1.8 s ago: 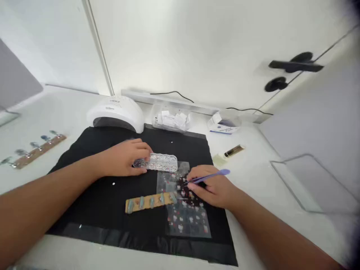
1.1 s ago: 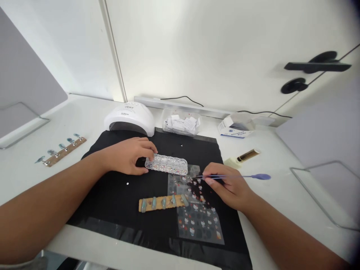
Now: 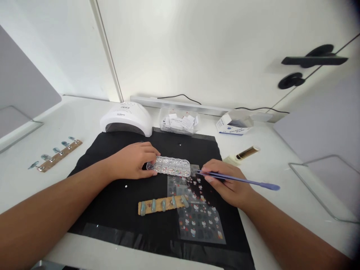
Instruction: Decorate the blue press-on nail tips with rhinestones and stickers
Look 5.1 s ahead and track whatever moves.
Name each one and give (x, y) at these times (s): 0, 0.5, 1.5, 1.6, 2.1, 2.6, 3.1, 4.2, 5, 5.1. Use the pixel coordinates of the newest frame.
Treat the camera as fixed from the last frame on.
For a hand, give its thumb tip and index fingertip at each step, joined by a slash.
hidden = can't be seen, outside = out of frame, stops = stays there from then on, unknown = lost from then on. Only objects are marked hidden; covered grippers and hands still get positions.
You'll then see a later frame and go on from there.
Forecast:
purple tweezers: (235, 178) (228, 172) (195, 152) (196, 153) (196, 155) (195, 155) (194, 155) (194, 158) stops
left hand: (155, 172)/(150, 167) (157, 172)/(156, 168) (155, 162)/(156, 165) (154, 161)/(158, 164) (154, 160)/(156, 163) (156, 177)/(158, 164) (159, 176)/(159, 168) (162, 168)/(156, 170) (160, 165)/(163, 167) (160, 165)/(163, 167)
right hand: (206, 175)/(202, 174) (203, 165)/(201, 166) (176, 159)/(177, 161) (176, 161)/(176, 162) (174, 163)/(174, 164) (174, 163)/(174, 164) (174, 163)/(174, 165) (174, 169)/(175, 170) stops

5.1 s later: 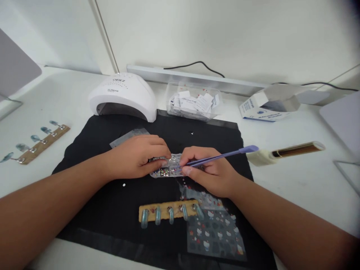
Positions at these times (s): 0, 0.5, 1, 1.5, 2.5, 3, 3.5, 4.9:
purple tweezers: (216, 157) (216, 162) (212, 163) (210, 164) (211, 169) stops
right hand: (182, 167)/(183, 171) (179, 168)/(180, 171) (179, 169)/(179, 171) (177, 169)/(178, 171) (176, 172)/(178, 175) stops

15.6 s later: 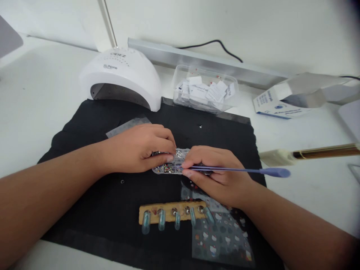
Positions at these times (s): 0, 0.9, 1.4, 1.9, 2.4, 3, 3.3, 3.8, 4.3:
purple tweezers: (232, 170) (233, 164) (234, 155) (235, 148) (234, 144) (303, 183) hidden hidden hidden
clear rhinestone compartment box: (175, 162) (176, 162) (176, 161) (178, 161) stops
left hand: (173, 157)/(174, 159) (172, 157)/(174, 159) (172, 157)/(175, 158) (173, 161)/(174, 162) (173, 164)/(177, 161) (163, 169)/(179, 147) (142, 241)/(164, 224) (135, 235)/(147, 209) (140, 227)/(149, 206)
right hand: (184, 168)/(184, 172) (187, 165)/(186, 171) (190, 164)/(190, 167) (199, 159)/(201, 158) (203, 156)/(205, 154) (228, 189)/(229, 178) unknown

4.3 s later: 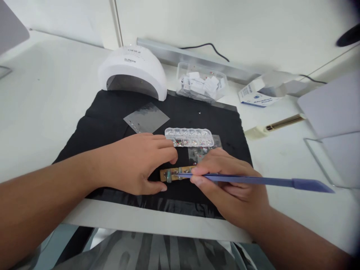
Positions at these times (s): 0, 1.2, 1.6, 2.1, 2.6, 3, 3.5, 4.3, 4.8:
purple tweezers: (250, 180) (263, 158) (235, 144) (229, 143) (225, 143) (227, 144) (227, 146) (256, 145) (251, 148)
left hand: (163, 183)/(169, 167) (159, 171)/(165, 159) (158, 154)/(161, 149) (158, 155)/(161, 150) (157, 157)/(162, 152) (157, 158)/(162, 152) (156, 158)/(160, 154) (157, 154)/(160, 151) (156, 134)/(152, 138)
right hand: (195, 172)/(195, 180) (210, 152)/(211, 155) (202, 141)/(201, 144) (199, 141)/(197, 142) (197, 143)/(195, 146) (198, 144)/(196, 146) (199, 146)/(196, 148) (216, 138)/(212, 143) (250, 130)/(233, 127)

